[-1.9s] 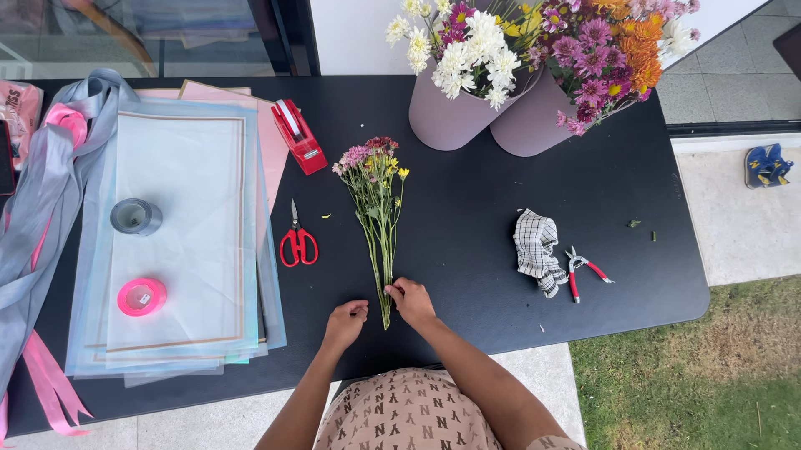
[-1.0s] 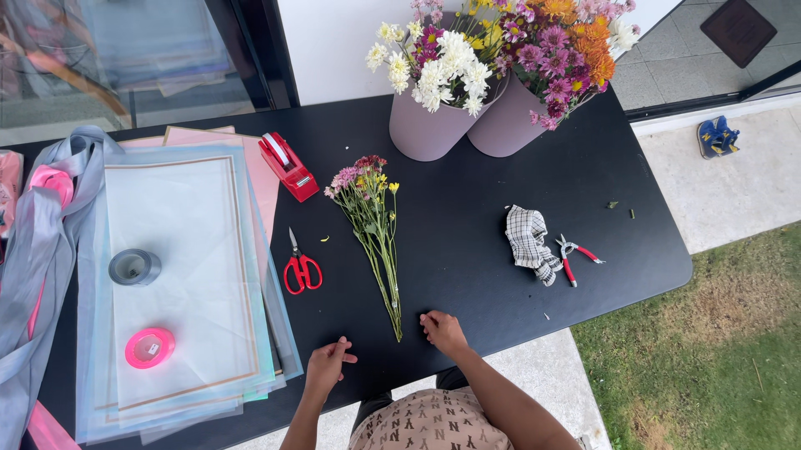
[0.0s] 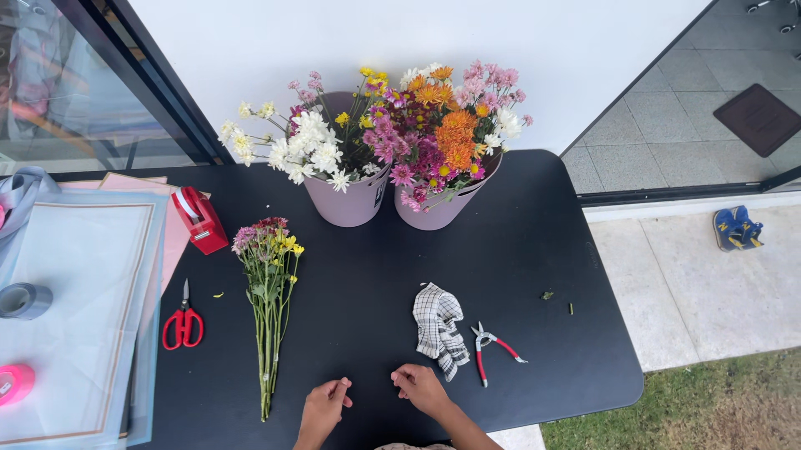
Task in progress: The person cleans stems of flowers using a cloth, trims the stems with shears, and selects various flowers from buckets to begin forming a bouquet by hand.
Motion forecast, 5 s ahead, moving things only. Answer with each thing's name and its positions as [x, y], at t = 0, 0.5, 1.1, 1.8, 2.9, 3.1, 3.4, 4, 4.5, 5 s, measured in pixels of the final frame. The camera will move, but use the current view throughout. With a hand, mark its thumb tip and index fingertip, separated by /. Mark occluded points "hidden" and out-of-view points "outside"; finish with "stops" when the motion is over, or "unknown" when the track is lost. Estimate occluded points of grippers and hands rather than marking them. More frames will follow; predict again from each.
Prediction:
orange chrysanthemum stem: [457, 140] [457, 140] [457, 140] [457, 140] [477, 111] [490, 99] [496, 78] [431, 70] [419, 23] [432, 159]
left hand: [343, 379]/[352, 387] [379, 344]/[385, 342] [395, 330]/[403, 330] [411, 271]/[416, 270] [475, 183]/[483, 177] [477, 134]/[478, 126] [486, 124]/[473, 112] [474, 109]/[469, 118] [499, 92]/[471, 60] [466, 225]/[404, 158]
right hand: [394, 375]/[395, 386] [428, 345]/[425, 344] [420, 342]/[420, 344] [449, 245]/[444, 244] [475, 117]/[487, 89] [488, 105]/[508, 74] [497, 78]/[531, 33] [498, 75]/outside [504, 164]/[496, 151] [462, 290]/[448, 290]

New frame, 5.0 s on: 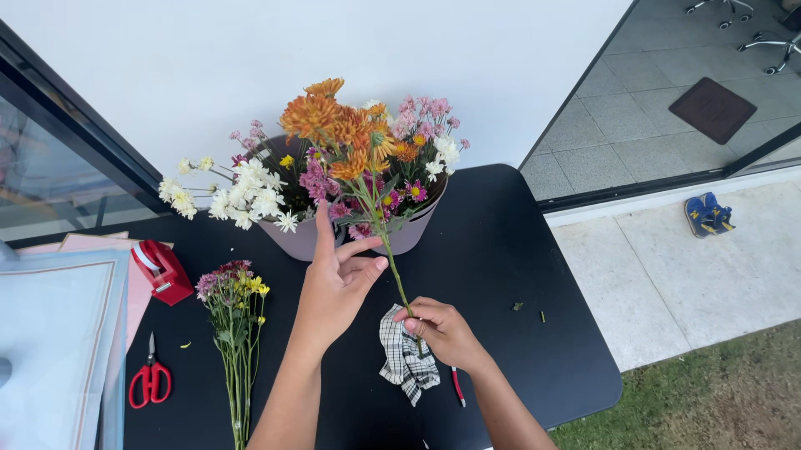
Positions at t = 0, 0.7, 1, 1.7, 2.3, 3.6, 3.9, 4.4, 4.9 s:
orange chrysanthemum stem: [365, 194] [302, 330] [297, 353] [286, 364] [295, 340] [302, 324] [289, 329] stops
black and white checkered cloth: [405, 356] [405, 356] [405, 356] [401, 354] [364, 397] [379, 421] [389, 421] [408, 416] [400, 419]
left hand: [383, 260]/[323, 201] [352, 371]/[361, 366] [351, 386]/[358, 385] [343, 382]/[347, 381] [350, 366]/[350, 366] [349, 363]/[362, 367] [343, 360]/[356, 363] [344, 364]/[353, 351] [342, 365]/[352, 362]
right hand: [404, 320]/[392, 320] [379, 416]/[381, 430] [379, 427]/[376, 421] [397, 362]/[408, 356] [352, 382]/[367, 360] [380, 382]/[371, 373] [392, 384]/[383, 376] [420, 383]/[406, 384] [418, 382]/[401, 377]

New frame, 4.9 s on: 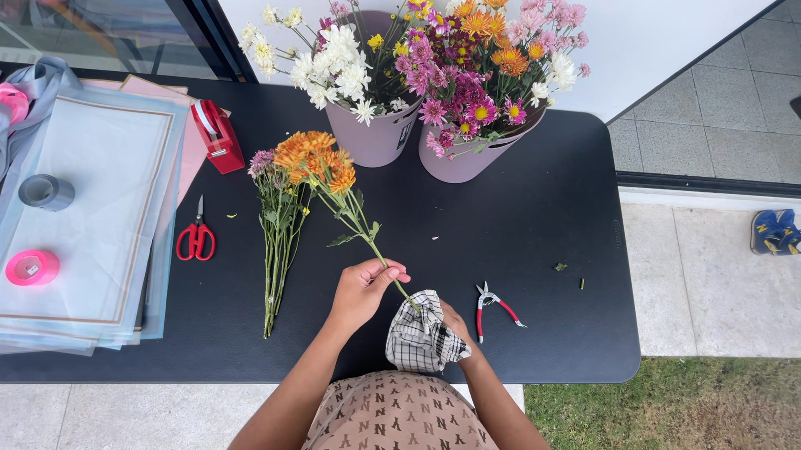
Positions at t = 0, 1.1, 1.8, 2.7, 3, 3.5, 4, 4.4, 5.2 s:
orange chrysanthemum stem: [353, 219] [365, 210] [360, 210] [334, 208] [348, 200] [346, 205] [341, 208] [320, 198] [308, 206]
black and white checkered cloth: [422, 334] [408, 299] [409, 307] [418, 312] [422, 311] [419, 317] [415, 320] [448, 289] [401, 320]
left hand: [396, 270]/[406, 269] [395, 282]/[397, 270] [405, 269]/[402, 263] [387, 266]/[393, 259] [414, 291]/[410, 282] [402, 288]/[409, 286] [397, 287]/[408, 287] [372, 272]/[383, 270] [372, 278]/[381, 271]
right hand: [449, 307]/[432, 298] [421, 278]/[417, 265] [419, 290]/[420, 275] [441, 288]/[427, 292] [445, 289]/[432, 292] [442, 289]/[427, 294] [430, 285]/[418, 285] [467, 285]/[464, 266] [407, 310]/[403, 299]

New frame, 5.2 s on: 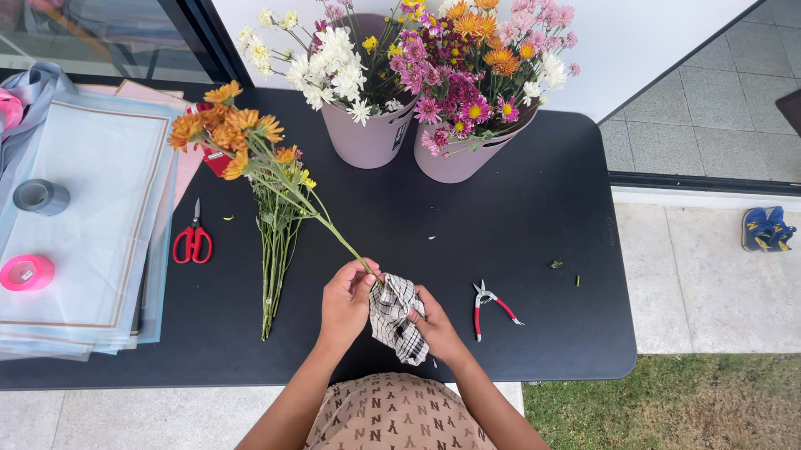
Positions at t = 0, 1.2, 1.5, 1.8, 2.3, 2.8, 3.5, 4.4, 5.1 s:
orange chrysanthemum stem: [304, 204] [339, 229] [358, 238] [368, 245] [368, 247] [350, 246] [356, 238] [376, 237] [382, 234]
black and white checkered cloth: [398, 318] [431, 306] stops
left hand: [369, 275]/[378, 267] [366, 297]/[366, 291] [373, 303]/[369, 300] [374, 310]/[370, 304] [343, 315]/[341, 307] [345, 290]/[351, 288] [334, 283]/[341, 285] [346, 285]/[358, 291] [351, 284]/[361, 288]
right hand: [405, 306]/[400, 296] [410, 310]/[418, 295] [367, 326]/[370, 326] [367, 325]/[363, 325] [358, 331]/[353, 337] [336, 329]/[330, 334] [357, 309]/[360, 308] [481, 318]/[501, 302] [485, 304]/[495, 303]

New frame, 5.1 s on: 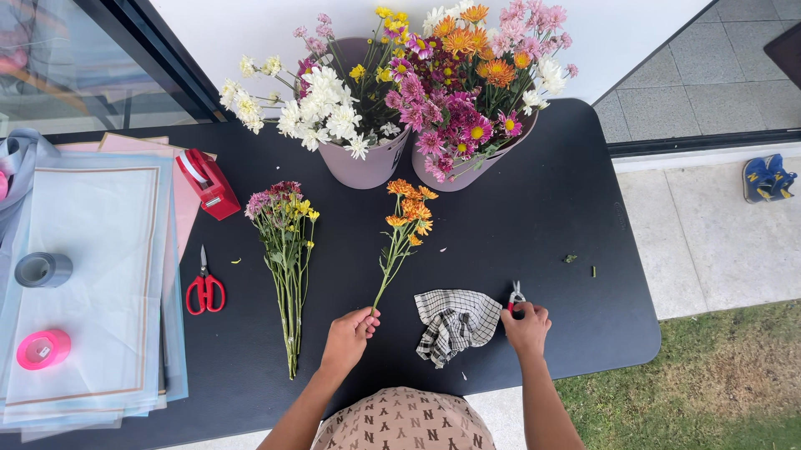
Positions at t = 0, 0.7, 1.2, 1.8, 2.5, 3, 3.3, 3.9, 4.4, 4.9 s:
orange chrysanthemum stem: [393, 262] [418, 259] [418, 258] [427, 265] [435, 270] [434, 272] [434, 272] [433, 272] [404, 263] [392, 260]
red-handled pruning shears: [517, 301] [515, 284] [516, 287] [487, 287] [477, 289] [478, 291] [480, 290] [482, 286] [510, 296] [419, 332]
left hand: [369, 319]/[380, 321] [367, 322]/[386, 308] [364, 323]/[385, 307] [372, 318]/[385, 306] [375, 321]/[387, 310] [375, 321]/[389, 312] [376, 324]/[390, 313] [374, 326]/[389, 313] [354, 330]/[376, 312] [356, 324]/[373, 312]
right hand: [505, 313]/[513, 309] [552, 298]/[503, 265] [509, 309]/[509, 260] [473, 303]/[489, 272] [466, 305]/[481, 276] [470, 307]/[480, 276] [473, 309]/[480, 276] [474, 305]/[479, 276] [498, 314]/[499, 283] [417, 344]/[423, 316]

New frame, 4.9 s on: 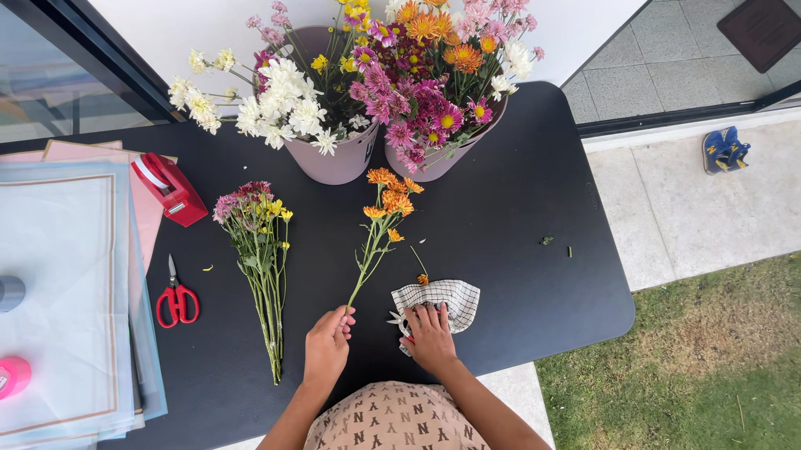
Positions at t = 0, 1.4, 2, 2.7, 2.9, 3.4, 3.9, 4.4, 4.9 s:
orange chrysanthemum stem: [370, 256] [394, 269] [417, 271] [397, 272] [383, 274] [366, 278] [360, 275] [373, 274] [385, 271]
red-handled pruning shears: [403, 325] [413, 326] [413, 326] [408, 334] [404, 334] [400, 328] [429, 338] [517, 250] [512, 238]
small orange flower sprig: [422, 274] [447, 244] [559, 252] stops
left hand: [338, 324]/[354, 311] [355, 339]/[372, 320] [382, 334]/[399, 319] [383, 332]/[396, 325] [371, 339]/[385, 330] [350, 342]/[365, 334] [341, 339]/[355, 330] [355, 332]/[369, 326] [375, 329]/[387, 322]
right hand: [402, 337]/[406, 310] [452, 253]/[453, 257] [569, 252]/[566, 255] [414, 334]/[413, 307] [406, 336]/[404, 311] [404, 339]/[406, 322] [426, 319]/[424, 319] [526, 240]/[526, 239] [516, 227]/[521, 226]

